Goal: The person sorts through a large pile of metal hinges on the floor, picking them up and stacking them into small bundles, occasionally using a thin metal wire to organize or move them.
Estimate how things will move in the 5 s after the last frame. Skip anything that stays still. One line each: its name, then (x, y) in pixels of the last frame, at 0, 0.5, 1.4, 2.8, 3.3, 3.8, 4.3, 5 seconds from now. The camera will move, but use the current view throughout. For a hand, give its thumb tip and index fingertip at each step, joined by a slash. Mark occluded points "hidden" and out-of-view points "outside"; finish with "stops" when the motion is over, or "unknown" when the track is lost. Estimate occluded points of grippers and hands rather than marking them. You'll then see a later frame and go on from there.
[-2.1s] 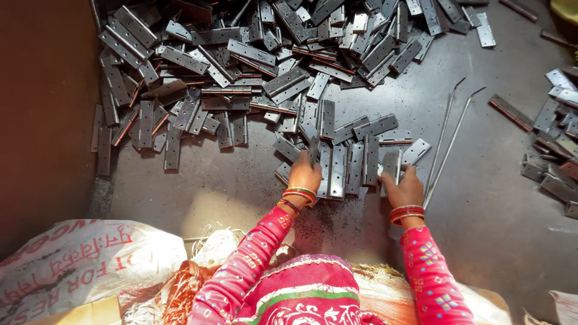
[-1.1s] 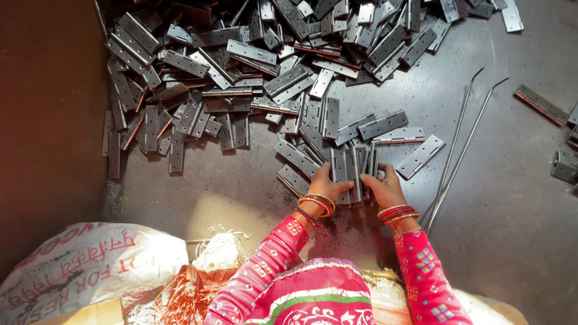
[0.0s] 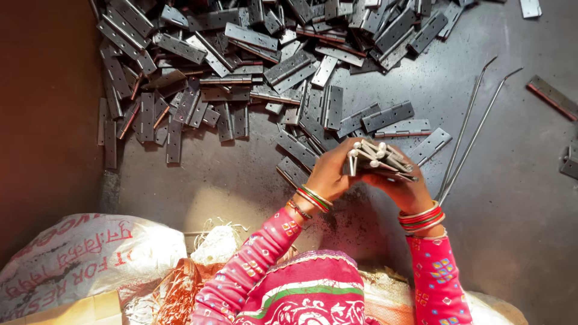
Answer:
thick bundle of metal hinges: hidden hidden hidden (404, 170) (354, 174) (402, 167) (410, 169) (401, 182)
left hand: (360, 173)/(360, 142) (375, 163)/(367, 156) (305, 172)/(312, 159) (308, 166)/(293, 146) (310, 170)/(293, 156) (306, 170)/(296, 157) (326, 191)/(341, 172) (336, 150)/(326, 150)
right hand: (365, 178)/(374, 146) (393, 162)/(375, 158) (454, 173)/(455, 164) (395, 177)/(402, 171) (346, 189)/(363, 167) (371, 172)/(387, 167) (391, 166)/(400, 161) (397, 165)/(389, 171)

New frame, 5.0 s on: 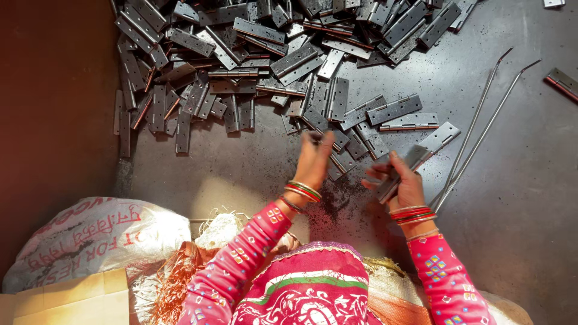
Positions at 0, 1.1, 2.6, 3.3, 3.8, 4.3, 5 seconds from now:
thick bundle of metal hinges: (402, 173) (411, 170) (437, 173) (439, 173) (438, 170) (439, 171) (431, 169)
dark steel hinge: (318, 139) (310, 152) (389, 248) (345, 205) (320, 208) (388, 192) (324, 212)
left hand: (335, 138)/(326, 139) (304, 155)/(296, 149) (376, 251)/(379, 244) (339, 215)/(337, 207) (312, 216)/(312, 211) (381, 200)/(375, 190) (311, 210)/(307, 207)
right hand: (398, 156)/(390, 162) (396, 162)/(400, 154) (427, 159)/(427, 158) (429, 159)/(429, 158) (427, 158)/(425, 158) (431, 157)/(429, 157) (424, 156)/(420, 156)

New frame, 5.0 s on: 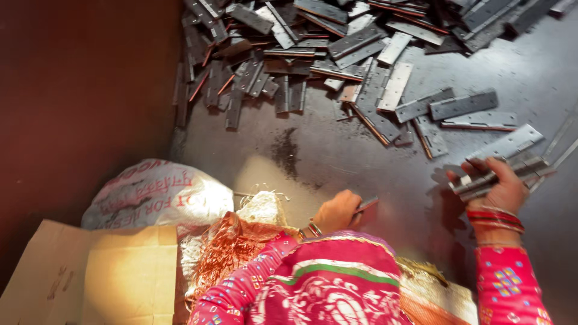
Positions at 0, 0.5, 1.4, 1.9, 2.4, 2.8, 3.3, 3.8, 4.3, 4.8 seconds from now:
thick bundle of metal hinges: (499, 177) (482, 172) (467, 177) (471, 177) (475, 179) (479, 177) (489, 177) (470, 164) (426, 176) (426, 173)
dark steel hinge: (366, 206) (320, 154) (439, 189) (442, 185) (450, 183) (453, 181) hidden hidden hidden hidden
small stack of dark hinges: hidden hidden (395, 130) (407, 72) (461, 79) (485, 106) (487, 123) (443, 143) hidden hidden
left hand: (353, 202)/(348, 198) (323, 160)/(314, 155) (378, 137)/(373, 128) (404, 84)/(391, 72) (455, 101)/(439, 84) (468, 120)/(467, 101) (468, 144)/(464, 120) (442, 165)/(454, 148) (413, 192)/(425, 153) (407, 183)/(411, 151)
right hand: (492, 161)/(488, 161) (471, 158)/(467, 158) (462, 160)/(457, 159) (467, 160)/(464, 160) (478, 160)/(475, 160) (485, 160)/(480, 160) (492, 155)/(490, 154) (452, 159)/(452, 153) (412, 193)/(422, 162) (419, 189)/(425, 161)

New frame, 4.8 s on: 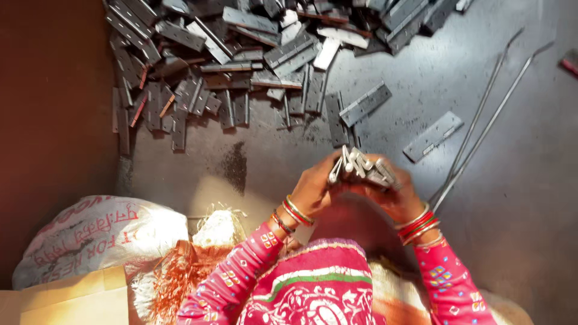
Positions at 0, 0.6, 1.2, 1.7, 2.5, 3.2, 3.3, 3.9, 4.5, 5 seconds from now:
thick bundle of metal hinges: (361, 170) (349, 168) (342, 181) (398, 149) (442, 150) (514, 158) (507, 158) (486, 151) (432, 152) (394, 160)
shiny silver hinge: (433, 137) (433, 137) (433, 137) (433, 137) (445, 135) (455, 133) (458, 136) (346, 103) (375, 121) (371, 169)
grey steel hinge: (365, 105) (365, 105) (365, 105) (365, 105) (374, 129) (458, 134) (461, 133) (346, 101) (375, 119) (371, 168)
left hand: (346, 182)/(344, 151) (349, 165)/(338, 159) (345, 187)/(341, 164) (411, 173)/(380, 135) (375, 139)/(358, 121) (441, 141)/(439, 130) (441, 146)/(440, 132) (355, 123)/(336, 105) (372, 139)/(368, 120) (379, 187)/(367, 134)
right hand: (358, 186)/(360, 158) (343, 184)/(350, 163) (343, 202)/(345, 168) (413, 160)/(388, 154) (453, 145)/(444, 135) (535, 149)/(521, 140) (529, 148)/(517, 140) (500, 143)/(489, 135) (428, 147)/(433, 140) (383, 183)/(395, 145)

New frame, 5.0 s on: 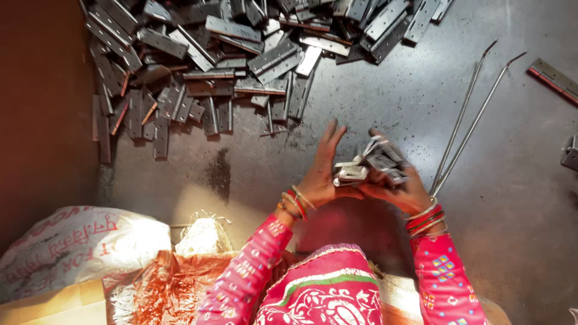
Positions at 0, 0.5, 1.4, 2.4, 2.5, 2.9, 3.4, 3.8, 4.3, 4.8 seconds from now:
bent metal wire tongs: (465, 125) (465, 125) (465, 125) (465, 125) (465, 125) (465, 125) (465, 125) (465, 125) (460, 146) (505, 135)
thick bundle of metal hinges: (375, 163) (361, 161) (346, 171) (351, 154) (354, 158) (516, 157) (555, 173) stops
dark steel hinge: hidden hidden hidden hidden hidden hidden hidden (306, 84) (298, 78) (435, 82)
left hand: (359, 191)/(345, 138) (351, 184)/(347, 151) (346, 186)/(341, 156) (351, 179)/(346, 155) (355, 176)/(342, 152) (519, 180)/(522, 143) (388, 171)/(383, 158) (310, 100)/(298, 96) (301, 87)/(291, 89) (442, 85)/(441, 85)
right hand: (363, 186)/(373, 149) (358, 183)/(366, 148) (345, 188)/(352, 154) (346, 168)/(348, 157) (358, 162)/(354, 156) (543, 168)/(521, 141) (499, 146)/(496, 144) (451, 146)/(458, 142) (441, 176)/(469, 169) (489, 166)/(496, 166)

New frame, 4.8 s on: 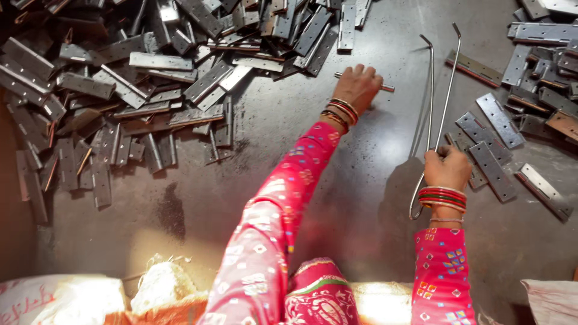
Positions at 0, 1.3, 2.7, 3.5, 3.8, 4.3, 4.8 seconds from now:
bent metal wire tongs: (435, 122) (435, 126) (426, 120) (430, 113) (427, 110) (424, 131) (415, 169)
dark steel hinge: (365, 82) (350, 184) (304, 217) (292, 92) (233, 130) (289, 197) (225, 205)
left hand: (372, 84)/(371, 84) (339, 180)/(347, 174) (298, 220)/(289, 216) (303, 99)/(292, 84) (247, 138)/(232, 133) (286, 204)/(276, 197) (193, 209)/(186, 211)
right hand: (429, 152)/(436, 151) (428, 153)/(431, 153) (417, 151)/(423, 151) (419, 148)/(423, 148) (417, 148)/(419, 150) (419, 145)/(415, 150) (412, 143)/(405, 150)

